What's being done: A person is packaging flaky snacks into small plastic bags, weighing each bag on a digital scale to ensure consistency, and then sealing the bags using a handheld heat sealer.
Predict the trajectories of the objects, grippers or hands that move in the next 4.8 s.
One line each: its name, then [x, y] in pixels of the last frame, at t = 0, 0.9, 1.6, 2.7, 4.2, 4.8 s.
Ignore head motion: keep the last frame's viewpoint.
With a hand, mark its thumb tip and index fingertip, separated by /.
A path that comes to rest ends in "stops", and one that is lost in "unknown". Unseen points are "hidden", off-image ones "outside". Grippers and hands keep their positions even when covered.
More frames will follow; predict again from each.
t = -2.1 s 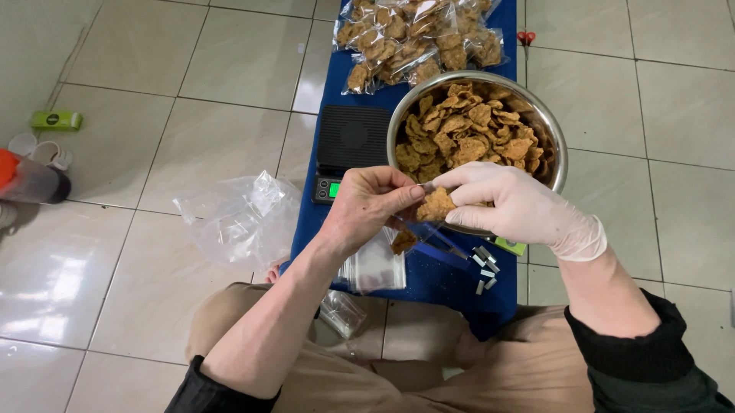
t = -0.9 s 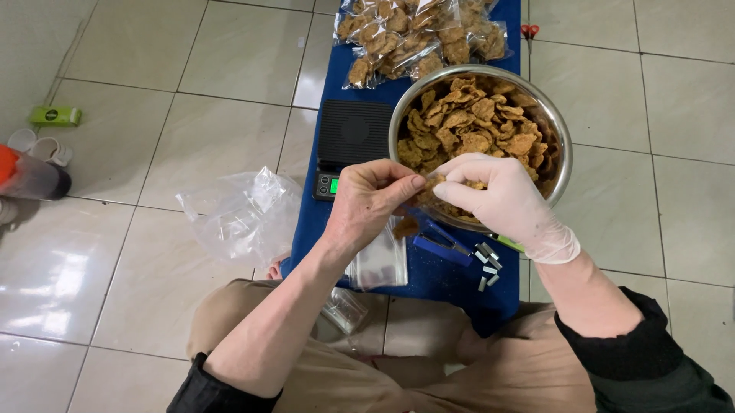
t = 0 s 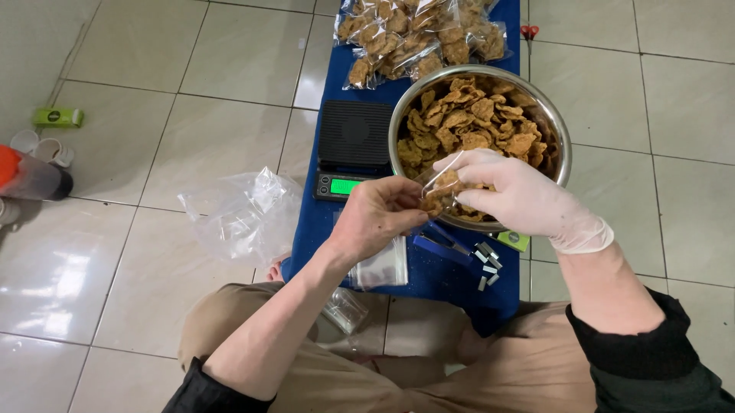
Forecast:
small clear plastic snack bag: [438, 193] [441, 177] [443, 183] [431, 168] [426, 160] [440, 172]
left hand: [429, 218]/[429, 196] [448, 199]/[448, 169] [462, 199]/[456, 179] [440, 191]/[434, 177] [443, 185]/[436, 166] [442, 198]/[445, 175]
right hand: [452, 199]/[451, 194] [457, 171]/[452, 161] [454, 177]/[451, 180] [515, 131]/[514, 116] [503, 184]/[505, 182] [520, 140]/[517, 136]

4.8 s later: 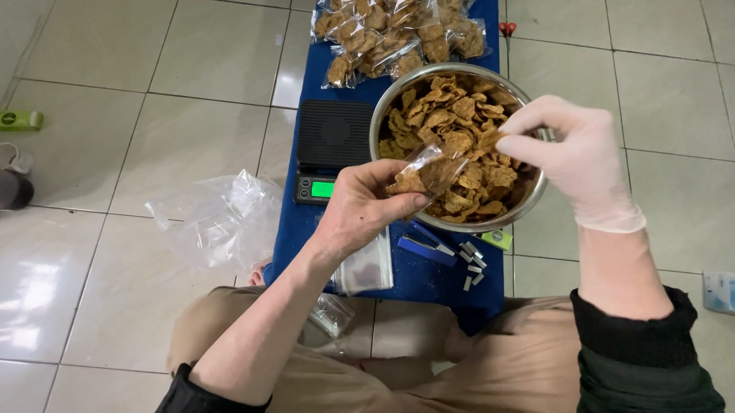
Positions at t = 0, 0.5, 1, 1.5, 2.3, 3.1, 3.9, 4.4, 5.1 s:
small clear plastic snack bag: [423, 176] [432, 188] [429, 185] [431, 191] [432, 200] [433, 198] [425, 195] [426, 184] [424, 214]
golden snack chip: [488, 142] [450, 180] [428, 181] [429, 188] [431, 195] hidden hidden hidden hidden
left hand: [425, 202]/[428, 178] [438, 208]/[440, 177] [441, 208]/[435, 168] [445, 216]/[442, 170] [433, 220]/[438, 202] [448, 224]/[443, 196] [439, 212]/[436, 190] [442, 202]/[430, 154] [425, 189]/[421, 180]
right hand: [502, 141]/[498, 137] [467, 184]/[466, 188] [448, 182]/[445, 167] [452, 174]/[446, 176] [455, 183]/[449, 187] [443, 192]/[449, 198] [449, 189]/[450, 193] [445, 172]/[445, 174] [429, 179]/[426, 176]

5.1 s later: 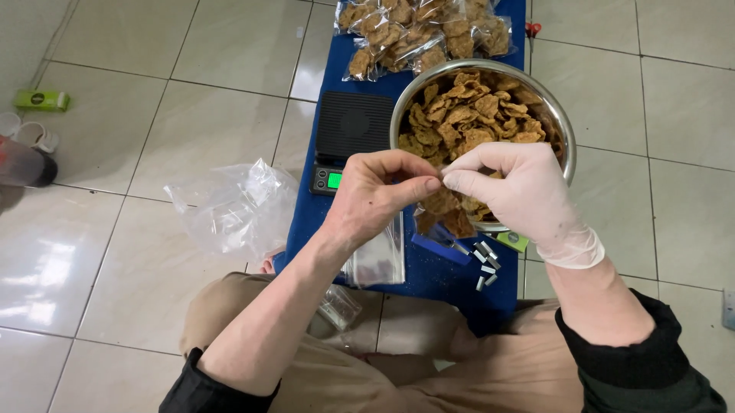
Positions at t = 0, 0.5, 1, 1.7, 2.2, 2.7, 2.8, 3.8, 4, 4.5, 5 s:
small clear plastic snack bag: [441, 209] [365, 132] [342, 113] [347, 121] [345, 122] [345, 123] [345, 124] [326, 114] [341, 107] [442, 206] [410, 162]
left hand: [444, 183]/[441, 174] [340, 110]/[342, 106] [314, 107]/[317, 108] [316, 121]/[320, 123] [300, 118]/[296, 123] [306, 120]/[304, 126] [307, 119]/[304, 126] [298, 99]/[306, 99] [312, 90]/[317, 99] [431, 187]/[432, 192] [413, 184]/[411, 152]
right hand: [449, 174]/[446, 171] [465, 155]/[456, 144] [473, 182]/[464, 175] [477, 193]/[468, 187] [475, 194]/[466, 188] [475, 196]/[468, 188] [475, 195]/[469, 187] [481, 192]/[474, 187] [479, 183]/[472, 177] [453, 185]/[449, 177] [515, 147]/[507, 137]

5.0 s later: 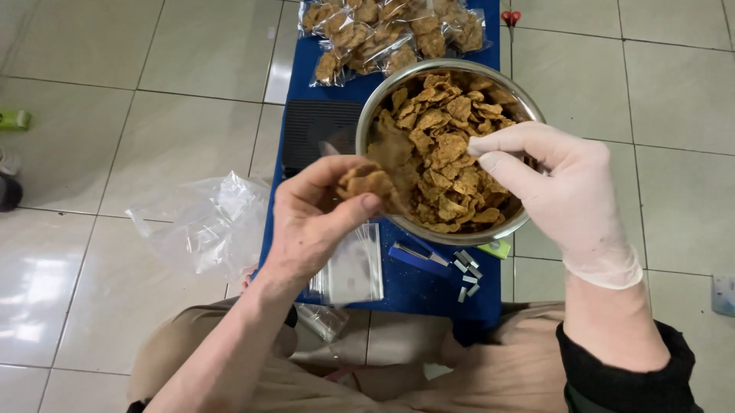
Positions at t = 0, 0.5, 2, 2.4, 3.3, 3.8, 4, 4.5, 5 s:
small clear plastic snack bag: [370, 181] [325, 165] [332, 154] [330, 154] [335, 151] [339, 151] [337, 151] [340, 154] [342, 162]
left hand: [373, 206]/[370, 171] [335, 182]/[333, 159] [343, 173]/[340, 152] [341, 175]/[336, 151] [344, 174]/[337, 148] [341, 175]/[337, 151] [342, 173]/[335, 149] [351, 176]/[344, 153] [354, 180]/[348, 159]
right hand: [484, 157]/[475, 147] [450, 198]/[445, 195] [424, 207]/[439, 203] [451, 179]/[457, 194] [415, 208]/[413, 215] [456, 168]/[432, 154] [439, 162]/[425, 162] [416, 205]/[413, 221] [413, 208]/[386, 213]

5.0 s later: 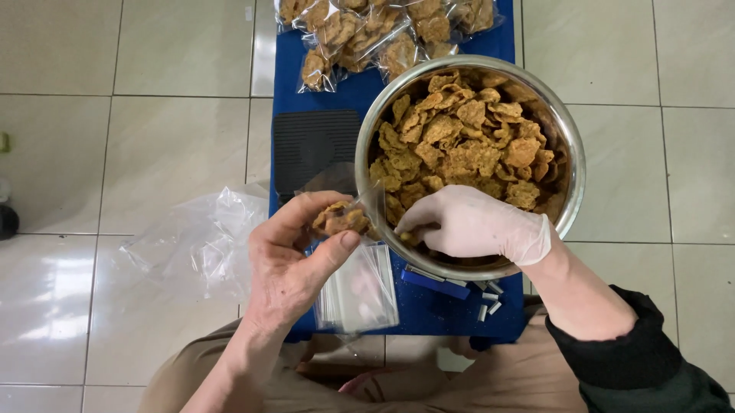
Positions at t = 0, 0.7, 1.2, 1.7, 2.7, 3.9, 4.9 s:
small clear plastic snack bag: [342, 213] [354, 225] [354, 218] [360, 224] [323, 229] [334, 223] [338, 223]
left hand: [358, 236]/[349, 206] [371, 246]/[363, 211] [369, 241]/[362, 209] [373, 246]/[367, 214] [337, 256]/[329, 220] [347, 247]/[343, 221] [350, 247]/[343, 216]
right hand: [426, 236]/[396, 240] [454, 202]/[445, 189] [424, 232]/[438, 233] [419, 212]/[411, 209] [485, 191]/[482, 186] [494, 237]/[459, 251] [529, 225]/[514, 242]

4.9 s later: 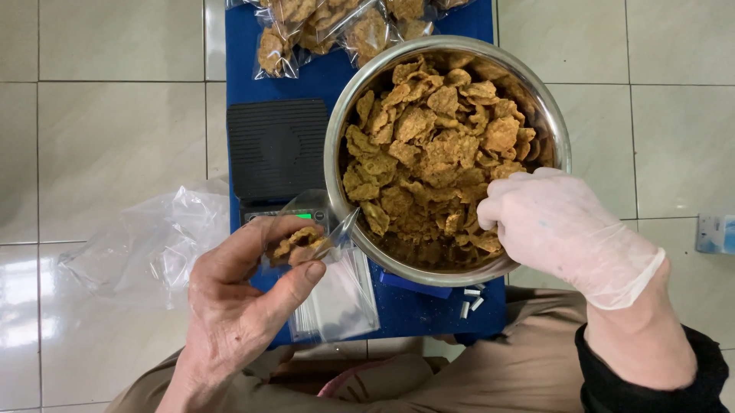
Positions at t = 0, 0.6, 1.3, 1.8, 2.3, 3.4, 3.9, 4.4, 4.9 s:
small clear plastic snack bag: [303, 239] [313, 244] [314, 249] [367, 283] [359, 272] [238, 177] [263, 145] stops
left hand: [318, 266]/[308, 229] [325, 272]/[320, 236] [329, 276]/[328, 242] [379, 311]/[373, 267] [367, 306]/[365, 251] [204, 168]/[196, 174] [236, 133]/[225, 148] [225, 151]/[230, 150] [201, 146]/[180, 143]
right hand: [509, 222]/[495, 239] [481, 236]/[471, 254] [440, 260]/[424, 269] [435, 265]/[431, 254] [448, 259]/[430, 241] [397, 231]/[394, 229] [384, 282]/[411, 262] [388, 282]/[418, 265] [394, 282]/[415, 261]

